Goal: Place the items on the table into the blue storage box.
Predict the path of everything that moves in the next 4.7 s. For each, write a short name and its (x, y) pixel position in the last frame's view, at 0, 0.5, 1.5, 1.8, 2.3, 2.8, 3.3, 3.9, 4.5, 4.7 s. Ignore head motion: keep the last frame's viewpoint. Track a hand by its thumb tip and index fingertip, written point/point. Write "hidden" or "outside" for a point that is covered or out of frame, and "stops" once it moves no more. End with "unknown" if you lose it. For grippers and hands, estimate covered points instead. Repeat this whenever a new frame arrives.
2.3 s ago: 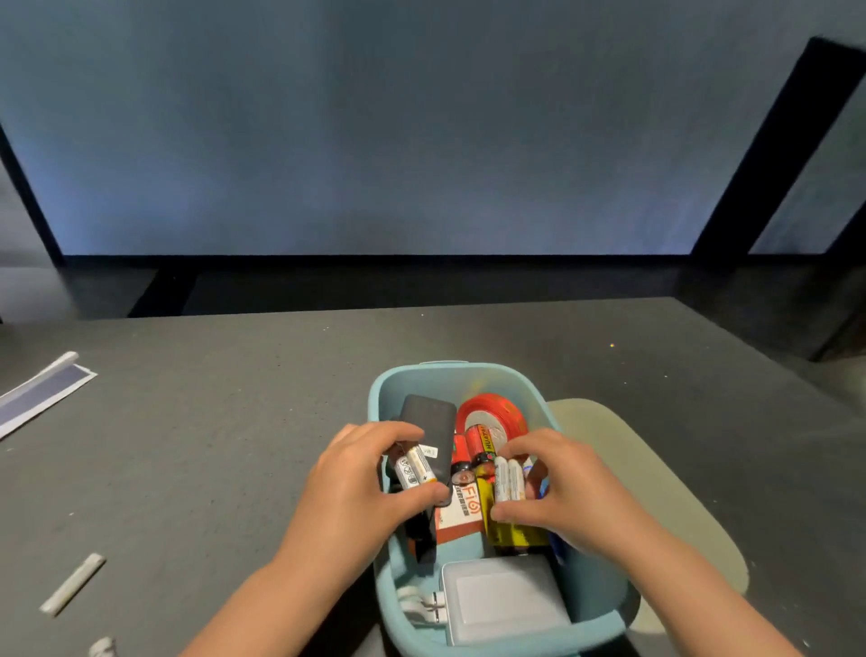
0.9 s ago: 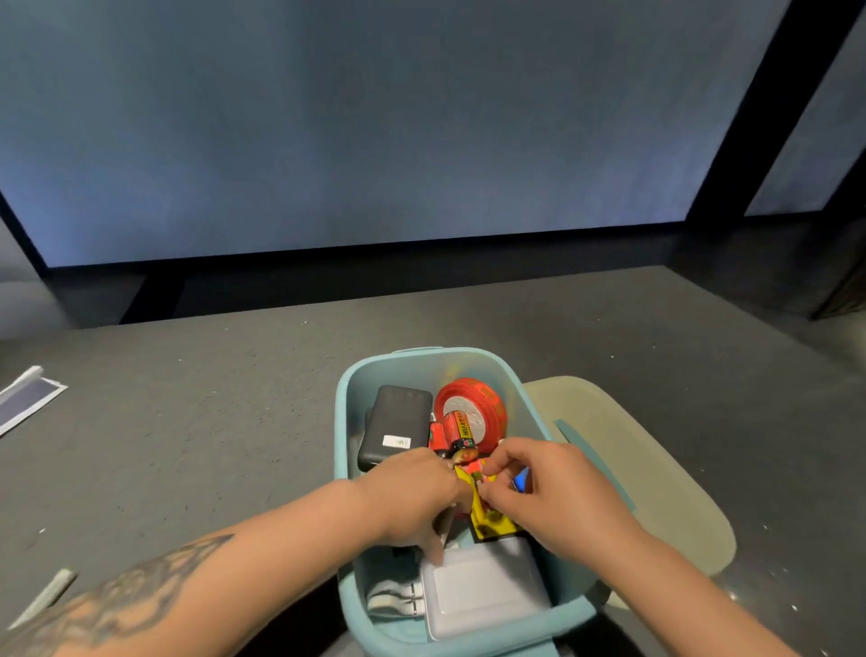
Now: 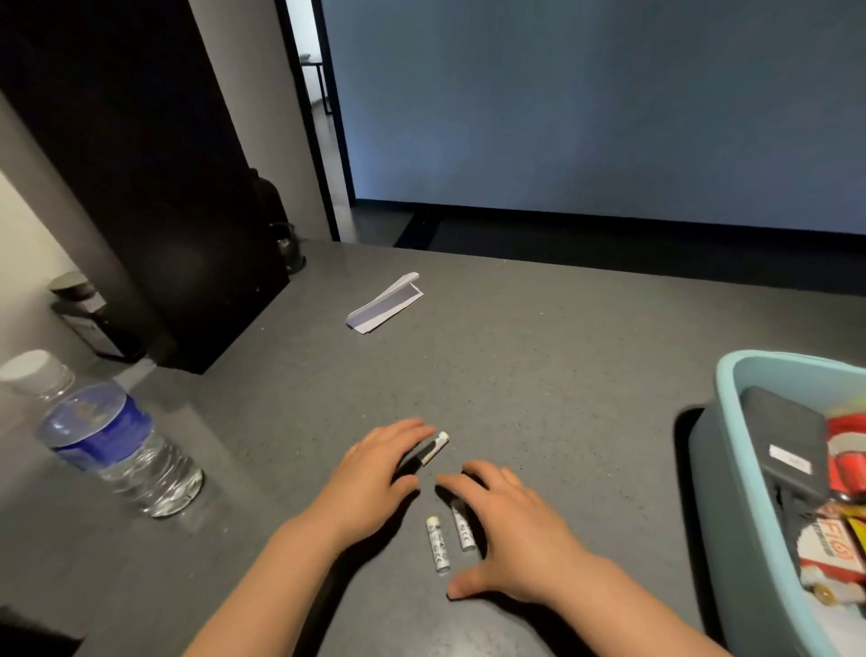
single white battery: (432, 448) (426, 455) (400, 528) (390, 528) (651, 498) (819, 526) outside hidden hidden hidden
pair of white batteries: (451, 535) (437, 536) (428, 540) (432, 540) (862, 541) hidden hidden hidden hidden hidden
yellow battery pack: (858, 528) (858, 528) (858, 528) (858, 528) (858, 528) outside outside outside hidden hidden
left hand: (421, 479)/(436, 422) (426, 476)/(444, 428) (421, 552)/(408, 489) (408, 562)/(400, 492) (680, 560)/(654, 477) (851, 595)/(811, 487) outside outside (464, 452)/(455, 420) (369, 469)/(373, 441)
right hand: (447, 591)/(434, 471) (421, 574)/(422, 507) (422, 588)/(407, 510) (422, 583)/(418, 517) (835, 585)/(854, 508) (818, 590)/outside outside outside (572, 539)/(560, 487) (438, 502)/(437, 446)

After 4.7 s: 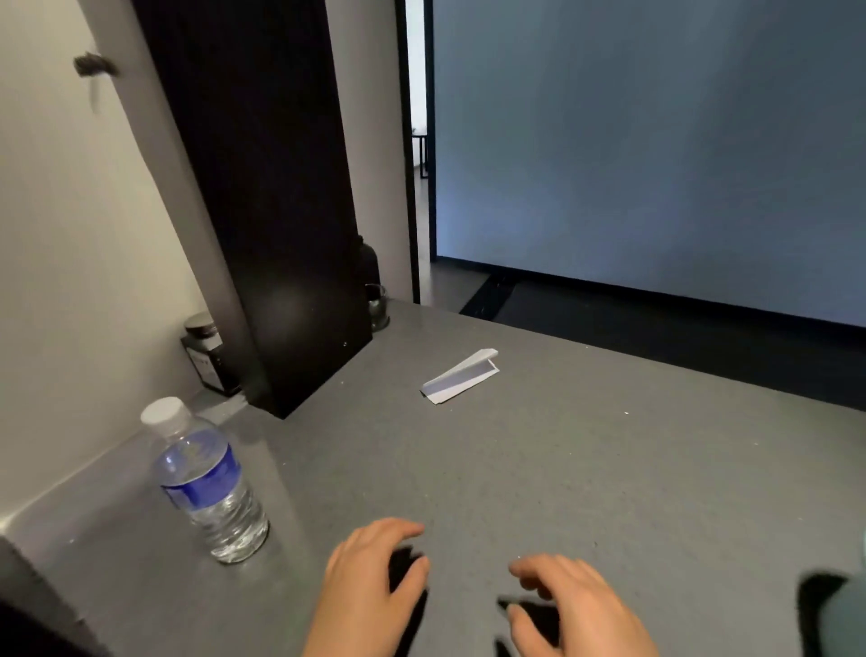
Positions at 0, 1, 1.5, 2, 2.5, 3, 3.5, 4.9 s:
water bottle with blue label: (208, 485) (206, 460) (335, 448) (752, 571) outside outside hidden outside
folded white paper: (460, 377) (461, 378) (513, 406) outside outside outside outside hidden
left hand: (434, 568)/(439, 533) (258, 462)/(167, 421) (396, 469)/(320, 395) (790, 629)/(736, 480) outside outside outside outside
right hand: (505, 631)/(508, 559) (428, 375)/(427, 368) (533, 359)/(535, 367) outside outside outside outside outside

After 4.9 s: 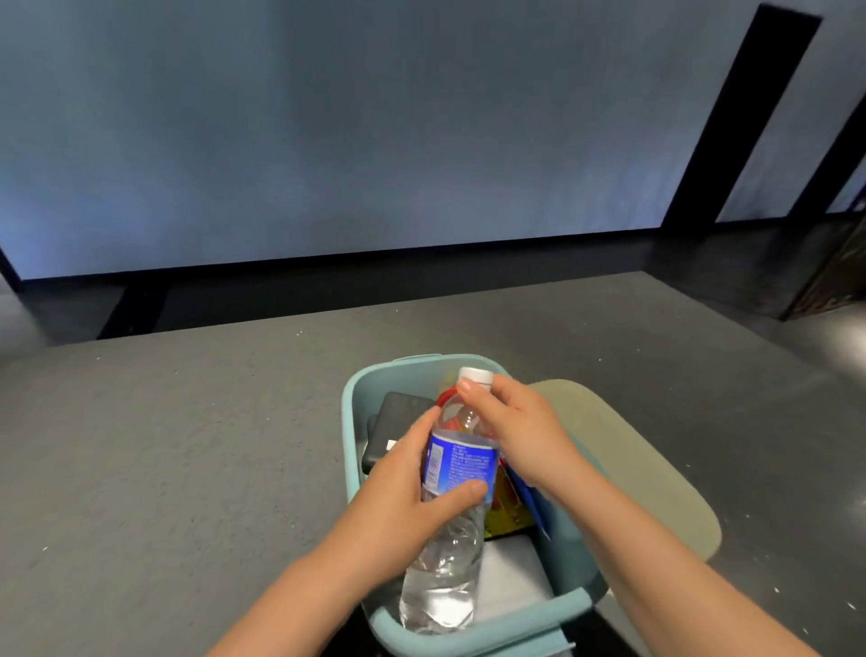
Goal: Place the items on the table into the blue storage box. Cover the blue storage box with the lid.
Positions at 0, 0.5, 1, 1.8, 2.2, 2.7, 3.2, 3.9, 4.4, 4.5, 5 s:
water bottle with blue label: (455, 501) (443, 512) (325, 495) (325, 495) (325, 495) (325, 495) (325, 495) hidden hidden hidden hidden
blue storage box: (467, 508) (467, 508) (464, 510) (344, 496) (307, 498) (315, 599) stops
cream lid with blue handle: (620, 474) (620, 474) (620, 474) (620, 474) (620, 474) (598, 479) (596, 474) (287, 445) (207, 505) (217, 505) (255, 483)
left hand: (493, 485)/(469, 399) (458, 518)/(438, 478) (419, 391)/(411, 349) (192, 457)/(163, 452) (148, 524)/(133, 495) (429, 494)/(418, 446) (419, 495)/(407, 447) (226, 465)/(226, 422) (211, 498)/(222, 446) (249, 476)/(254, 424) (381, 452)/(378, 406)
right hand: (455, 380)/(451, 399) (442, 427)/(464, 409) (517, 490)/(540, 428) (436, 415)/(401, 390) (411, 408)/(403, 371) (560, 469)/(567, 442) (577, 449)/(579, 444) (350, 413)/(336, 387) (266, 461)/(250, 447) (265, 464)/(249, 452) (394, 451)/(403, 404)

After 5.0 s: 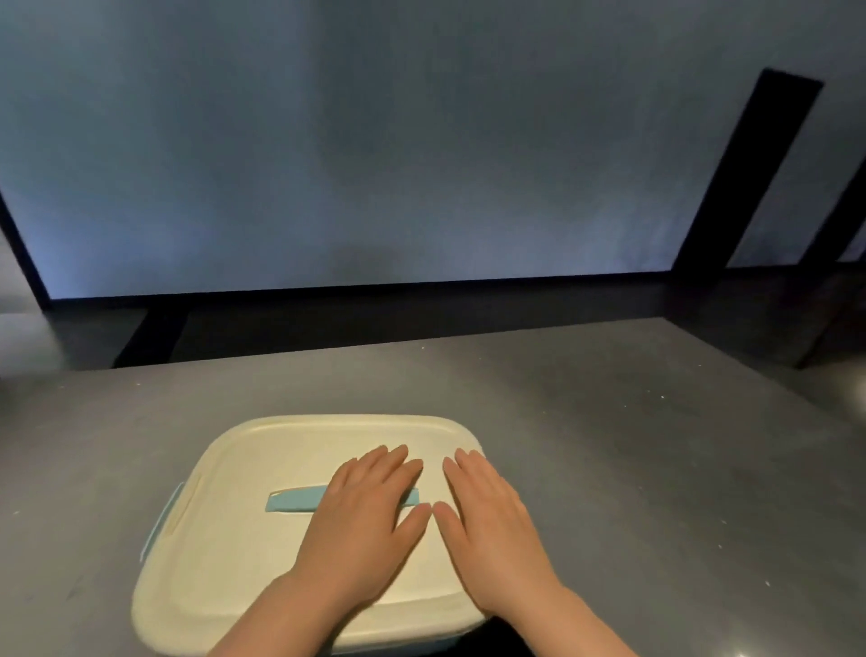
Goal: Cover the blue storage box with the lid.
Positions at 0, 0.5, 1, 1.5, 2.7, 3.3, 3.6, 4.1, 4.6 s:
blue storage box: (359, 650) (359, 650) (359, 650) (359, 650) (359, 650) (359, 650) (325, 647) (367, 618) (379, 609)
cream lid with blue handle: (318, 522) (318, 522) (318, 522) (318, 522) (318, 522) (318, 522) (333, 522) (354, 507) (354, 515)
left hand: (431, 493)/(425, 446) (426, 500)/(427, 444) (428, 502)/(426, 446) (433, 499)/(429, 446) (196, 515)/(200, 496) (197, 512)/(202, 486) (185, 531)/(196, 491) (243, 552)/(227, 511) (353, 582)/(346, 548)
right hand: (441, 493)/(447, 445) (455, 509)/(482, 478) (457, 510)/(486, 466) (464, 501)/(490, 454) (265, 537)/(255, 474) (268, 534)/(259, 475) (316, 570)/(316, 515) (386, 531)/(365, 483) (414, 554)/(395, 504)

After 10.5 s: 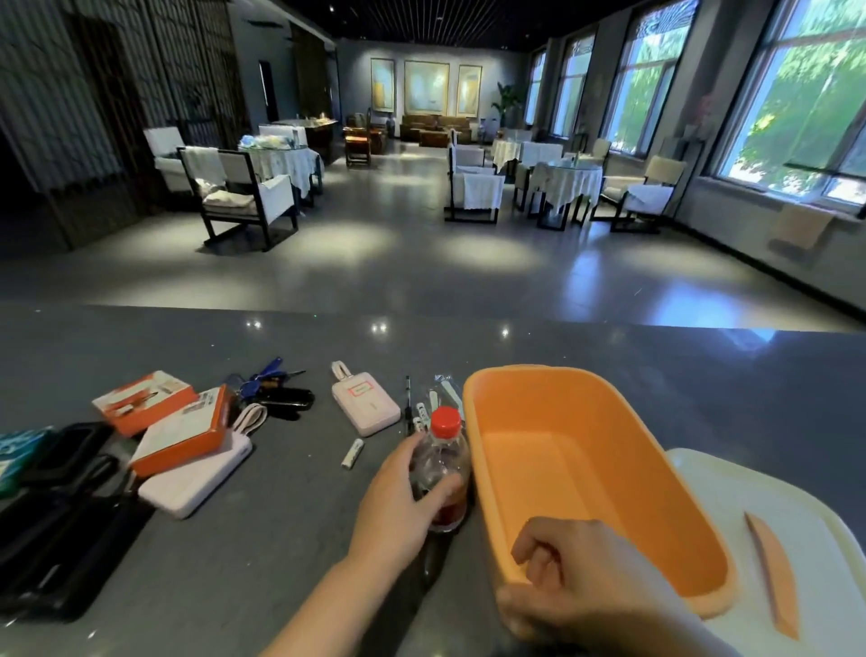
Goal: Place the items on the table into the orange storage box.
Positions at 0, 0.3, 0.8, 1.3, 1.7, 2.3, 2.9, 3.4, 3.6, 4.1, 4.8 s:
small pink power bank: (365, 402) (365, 402) (365, 402) (361, 399) (330, 378) (597, 380) (548, 462) (548, 463) (546, 464) (552, 450) hidden
orange and white carton with QR codes: (183, 429) (183, 429) (183, 429) (188, 421) (231, 404) (472, 307) (505, 347) (490, 343) (502, 346) (505, 353) (551, 475)
left hand: (461, 475)/(426, 427) (371, 466)/(352, 432) (181, 439)/(146, 418) (226, 422)/(158, 421) (248, 424)/(193, 402) (505, 361)/(441, 289) (539, 405)/(480, 327) (525, 398)/(466, 323) (537, 399)/(477, 325) (547, 412)/(482, 331) (561, 482)/(540, 424)
right hand: (490, 585)/(510, 558) (409, 442)/(408, 424) (301, 419)/(327, 377) (336, 409)/(375, 381) (308, 397)/(347, 349) (568, 385)/(624, 341) (561, 486)/(547, 429) (547, 448)/(530, 425) (519, 454)/(544, 425) (555, 453)/(550, 428) (561, 449)/(561, 449)

